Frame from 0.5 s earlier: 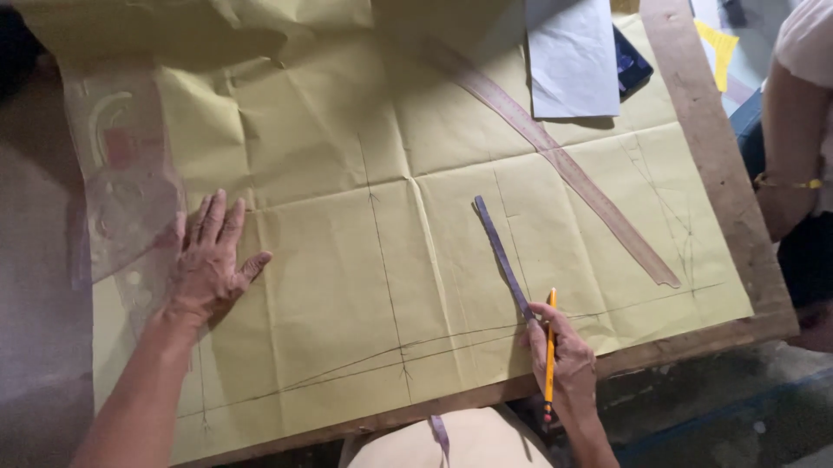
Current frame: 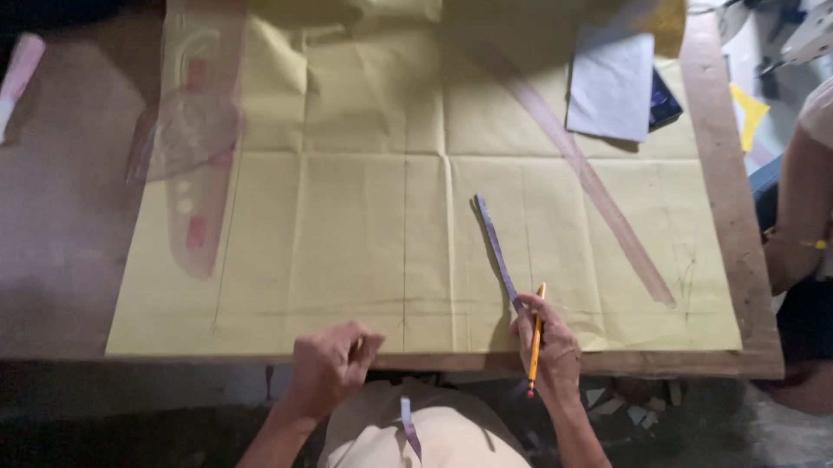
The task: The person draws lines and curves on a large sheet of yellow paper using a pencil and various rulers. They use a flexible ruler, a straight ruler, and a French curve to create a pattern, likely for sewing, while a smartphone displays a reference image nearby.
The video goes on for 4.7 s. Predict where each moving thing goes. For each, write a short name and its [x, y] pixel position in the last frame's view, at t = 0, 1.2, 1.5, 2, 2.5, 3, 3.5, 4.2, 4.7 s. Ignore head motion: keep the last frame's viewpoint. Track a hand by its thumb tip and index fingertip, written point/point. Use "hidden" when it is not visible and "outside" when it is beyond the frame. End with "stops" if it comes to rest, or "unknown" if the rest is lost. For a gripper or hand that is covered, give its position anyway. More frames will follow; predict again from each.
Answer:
yellow pencil: [536, 341] [401, 361] [401, 353] [402, 361] [404, 364] [406, 362] [399, 368] [397, 353] [404, 355]
purple flexible measuring tape: [498, 256] [407, 275] [405, 267] [403, 270] [402, 274] [402, 272] [403, 275] [402, 260] [401, 259]
left hand: [379, 334]/[365, 351] [410, 246]/[419, 249] [399, 240]/[406, 243] [404, 307]/[406, 235] [402, 314]/[405, 240] [390, 303]/[405, 242] [394, 286]/[405, 243] [402, 283]/[404, 228] [402, 283]/[404, 228]
right hand: [522, 315]/[519, 301] [416, 345]/[413, 324] [406, 342]/[404, 324] [401, 351]/[401, 337] [405, 358]/[399, 346] [399, 346]/[403, 339] [398, 356]/[398, 348] [397, 333]/[399, 326] [399, 339]/[412, 323]

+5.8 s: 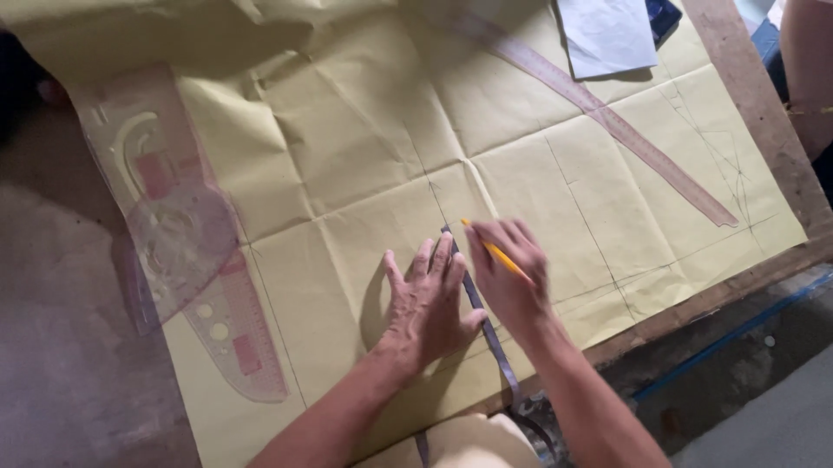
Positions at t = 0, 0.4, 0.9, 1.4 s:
yellow pencil: [506, 261] [531, 358] [408, 392] [377, 430]
purple flexible measuring tape: [472, 294] [414, 326] [305, 376] [286, 383]
wide translucent pink curve ruler with cutouts: [186, 237] [186, 237] [171, 259] [144, 270]
left hand: [484, 318]/[458, 264] [429, 345]/[390, 279] [300, 382]/[276, 319] [298, 398]/[268, 327]
right hand: [479, 234]/[472, 236] [514, 340]/[505, 321] [374, 434]/[393, 360] [345, 464]/[365, 387]

